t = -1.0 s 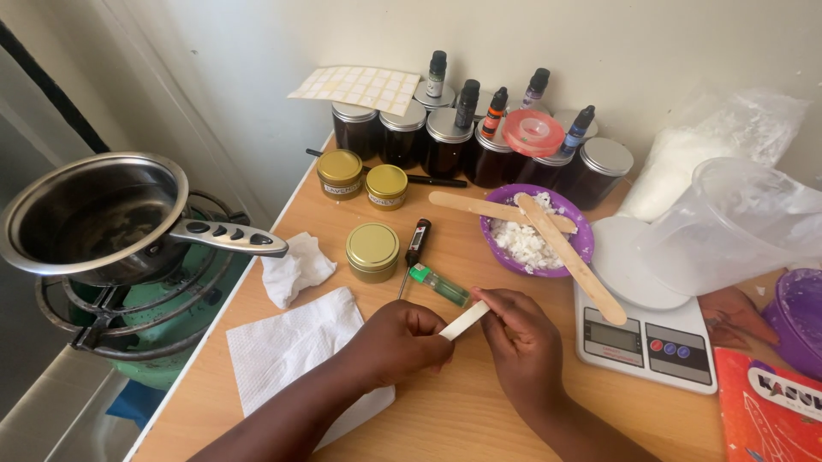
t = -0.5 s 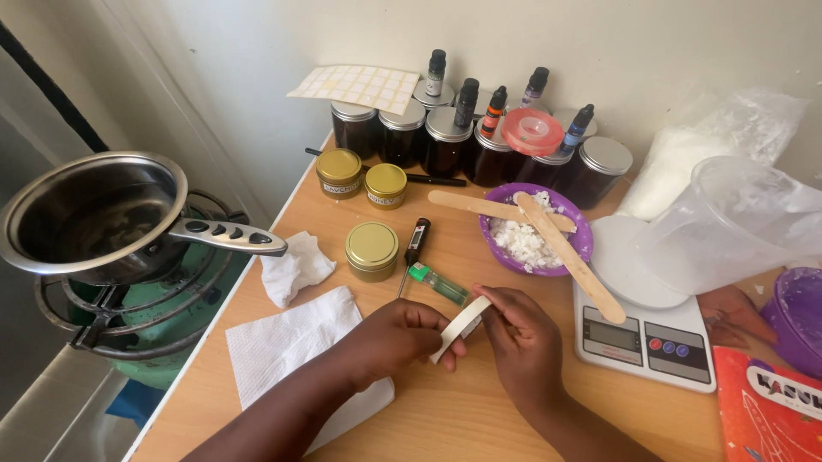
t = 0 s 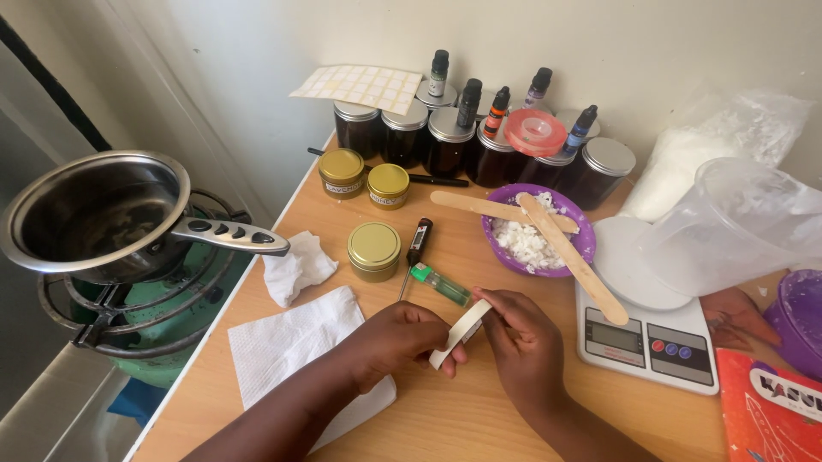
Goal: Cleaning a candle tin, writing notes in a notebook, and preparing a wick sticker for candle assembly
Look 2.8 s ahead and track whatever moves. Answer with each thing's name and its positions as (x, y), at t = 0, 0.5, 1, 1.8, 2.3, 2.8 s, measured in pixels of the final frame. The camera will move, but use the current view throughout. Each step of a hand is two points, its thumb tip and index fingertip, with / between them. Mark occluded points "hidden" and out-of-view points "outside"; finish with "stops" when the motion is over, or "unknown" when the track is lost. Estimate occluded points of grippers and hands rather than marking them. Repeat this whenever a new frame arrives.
left hand: (445, 338)/(467, 362) (443, 335)/(454, 362) (445, 338)/(463, 355) (443, 347)/(436, 364) (440, 333)/(457, 357) (443, 336)/(449, 360)

